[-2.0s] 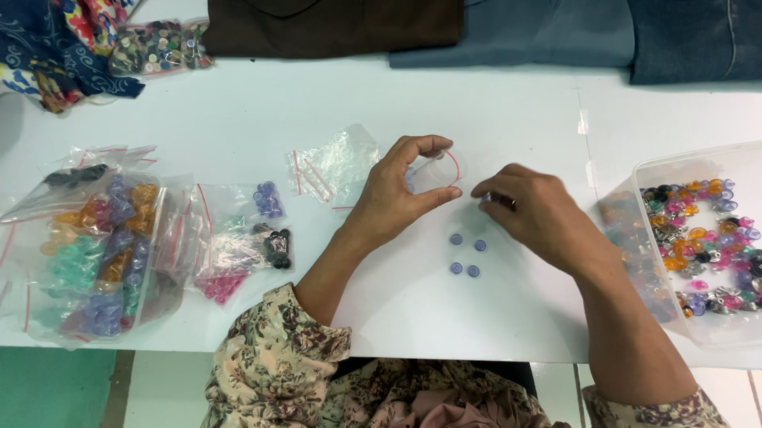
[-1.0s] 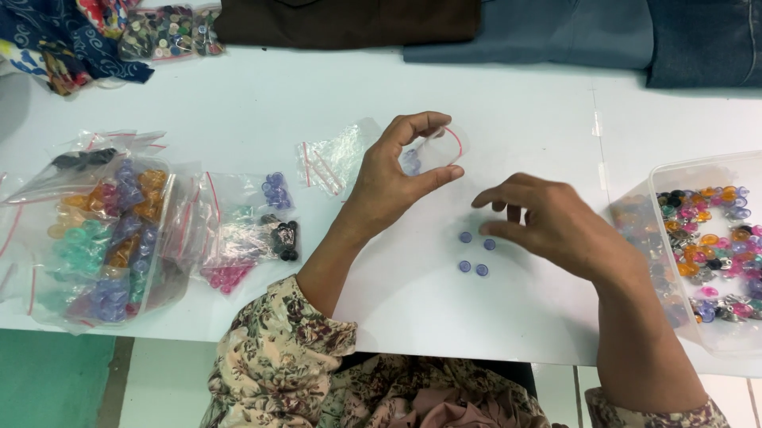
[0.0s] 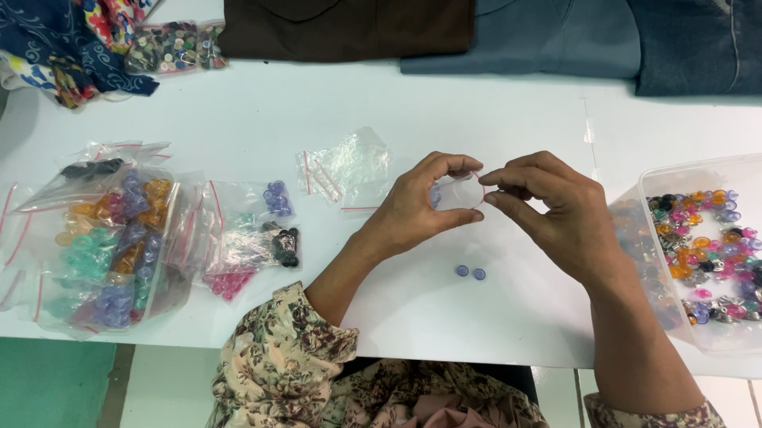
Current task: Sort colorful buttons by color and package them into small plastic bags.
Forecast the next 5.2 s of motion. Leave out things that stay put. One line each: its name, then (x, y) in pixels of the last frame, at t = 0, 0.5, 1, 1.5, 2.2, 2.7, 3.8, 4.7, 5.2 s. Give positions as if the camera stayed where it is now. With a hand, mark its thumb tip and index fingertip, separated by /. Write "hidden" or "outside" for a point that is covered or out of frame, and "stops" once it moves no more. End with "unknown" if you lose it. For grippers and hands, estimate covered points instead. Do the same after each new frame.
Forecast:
small clear zip bag with red seal: (456, 193) (435, 163) (450, 172) (463, 198) (449, 172) (436, 166) (455, 180) (500, 158) (508, 157)
left hand: (481, 219)/(478, 167) (447, 166)/(443, 126) (471, 196)/(467, 147) (487, 224)/(492, 175) (459, 182)/(463, 138) (447, 171)/(446, 123) (432, 141)/(478, 141) (483, 204)/(481, 188) (485, 201)/(484, 188)
right hand: (489, 198)/(486, 180) (470, 270)/(461, 239) (485, 244)/(475, 236) (500, 198)/(496, 187) (498, 184)/(488, 177) (446, 255)/(434, 248) (446, 212)/(456, 195) (488, 177)/(495, 178) (484, 178)/(491, 178)

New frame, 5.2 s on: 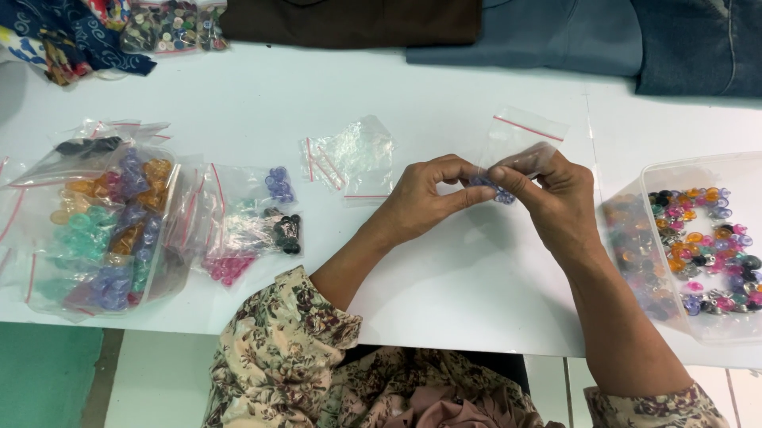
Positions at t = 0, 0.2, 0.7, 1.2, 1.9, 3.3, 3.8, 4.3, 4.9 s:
small clear zip bag with red seal: (516, 152) (501, 137) (492, 126) (491, 134) (495, 139) (504, 163) (496, 166) (488, 165) (480, 180)
left hand: (491, 195)/(490, 183) (483, 177)/(484, 172) (481, 170)/(477, 155) (482, 171)/(482, 153) (483, 169)/(481, 158) (489, 183)/(485, 170) (485, 178)/(480, 171) (480, 170)/(475, 163) (478, 174)/(476, 166)
right hand: (490, 173)/(497, 173) (496, 161)/(497, 161) (496, 169)/(504, 155) (497, 166)/(501, 157) (481, 173)/(489, 157) (500, 167)/(505, 164) (490, 172)/(495, 167) (498, 167)/(505, 162) (493, 167)/(494, 161)

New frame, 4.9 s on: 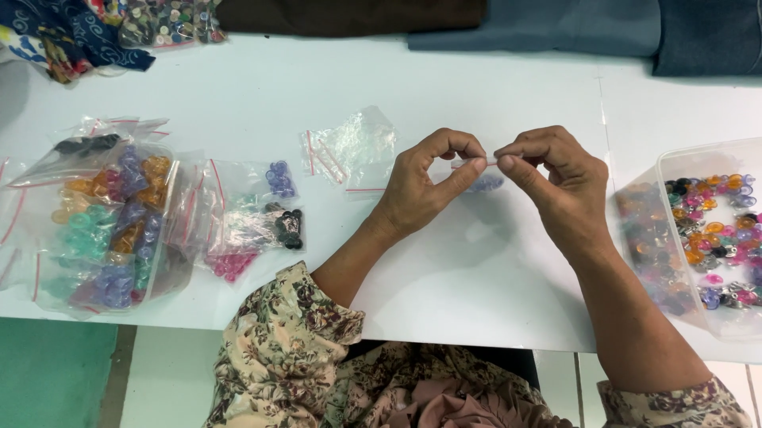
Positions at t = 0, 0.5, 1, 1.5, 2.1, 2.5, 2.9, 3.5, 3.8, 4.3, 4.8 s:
small clear zip bag with red seal: (486, 172) (483, 169) (486, 174) (483, 166) (480, 160) (479, 153) (472, 145) (320, 187) (241, 189) (254, 202) (254, 202)
left hand: (484, 166)/(482, 157) (480, 163)/(481, 157) (480, 163)/(482, 156) (479, 168)/(472, 161) (479, 161)/(464, 160) (474, 157)/(462, 160) (456, 153)/(447, 146) (277, 188)/(267, 189) (188, 186)/(174, 194) (209, 197)/(176, 178) (599, 224)/(611, 207)
right hand: (500, 158)/(501, 152) (464, 188)/(469, 176) (447, 187)/(453, 185) (441, 185)/(449, 181) (464, 171)/(468, 177) (477, 174)/(476, 179) (483, 158)/(487, 148) (336, 184)/(347, 174) (244, 168)/(254, 160) (266, 156)/(262, 146) (636, 222)/(627, 202)

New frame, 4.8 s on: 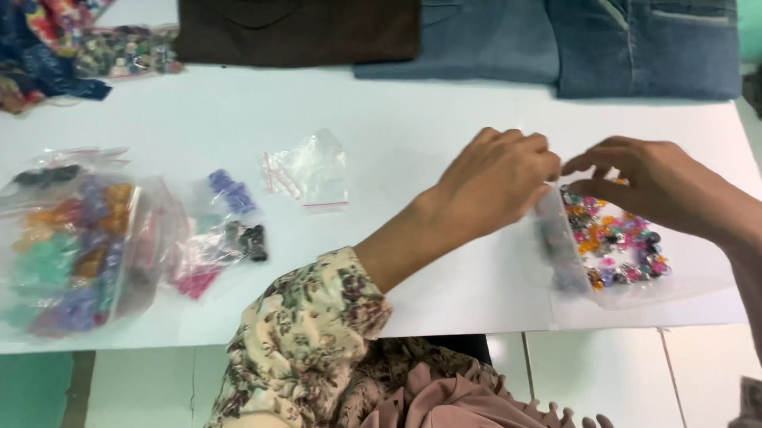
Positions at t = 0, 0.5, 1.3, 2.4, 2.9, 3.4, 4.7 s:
clear plastic tub of mixed buttons: (625, 232) (625, 232) (625, 232) (666, 225) (647, 201) (637, 196) (637, 196)
pink button: hidden hidden (622, 197) (457, 205) stops
left hand: (544, 191)/(553, 176) (620, 204)/(618, 217) (565, 169)/(572, 188) (580, 225)/(610, 233) (563, 176)/(566, 189) (564, 214)/(578, 219) (429, 228)/(430, 225)
right hand: (574, 188)/(567, 173) (636, 228)/(641, 231) (627, 203)/(628, 199) (650, 197)/(643, 202) (621, 176)/(614, 175) (617, 177)/(601, 177) (464, 225)/(453, 222)

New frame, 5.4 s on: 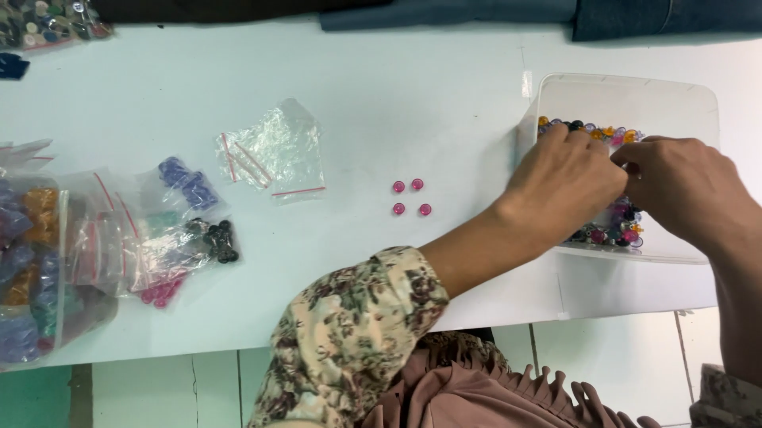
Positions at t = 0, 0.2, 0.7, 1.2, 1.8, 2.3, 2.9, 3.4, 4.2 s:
pink button: hidden hidden hidden hidden (435, 201) (424, 206) (412, 212) stops
pink button: hidden hidden hidden hidden (484, 209) (428, 214) stops
left hand: (583, 171)/(588, 186) (589, 182)/(599, 203) (595, 174)/(600, 191) (588, 171)/(600, 190) (427, 195)/(407, 211) (419, 210)/(413, 195) (572, 130)/(567, 103) (551, 109)/(541, 134) (457, 125)/(448, 119)
right hand: (637, 179)/(617, 168) (646, 186)/(636, 193) (638, 187)/(625, 185) (639, 174)/(641, 189) (483, 219)/(482, 202) (453, 222)/(449, 217) (592, 134)/(594, 142) (593, 147)/(598, 151) (538, 145)/(518, 138)

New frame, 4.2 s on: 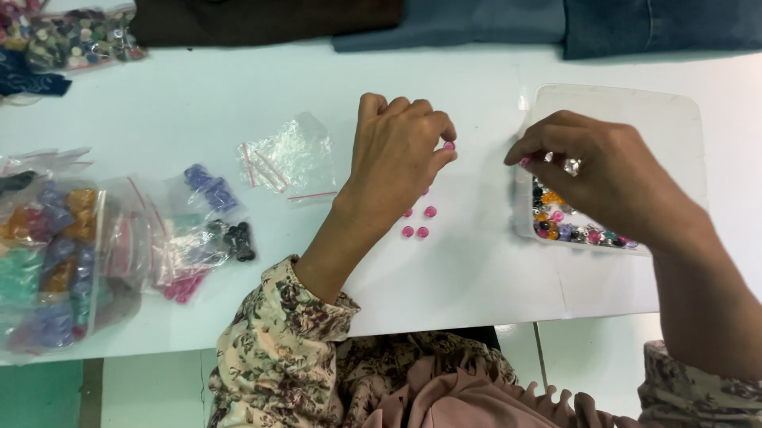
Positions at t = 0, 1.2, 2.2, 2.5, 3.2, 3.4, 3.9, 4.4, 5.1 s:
pink button: (449, 146) (415, 178) stops
pink button: (525, 160) (428, 181) stops
pink button: hidden hidden hidden hidden hidden (485, 142) (422, 158) (419, 161) (415, 165)
pink button: hidden hidden hidden hidden (571, 176) (514, 168) (434, 159) stops
left hand: (453, 149)/(445, 144) (543, 171)/(555, 189) (536, 197)/(546, 212) (537, 190)/(544, 211) (555, 167)/(551, 164) (480, 139)/(472, 144) (412, 155)/(408, 158) (430, 161)/(432, 153) (599, 201)/(615, 215)
right hand: (528, 167)/(510, 161) (596, 198)/(577, 193) (597, 195)/(585, 199) (595, 196)/(585, 198) (584, 180)/(577, 177) (517, 175)/(520, 163) (444, 163)/(437, 155) (464, 175)/(459, 160) (670, 214)/(678, 206)

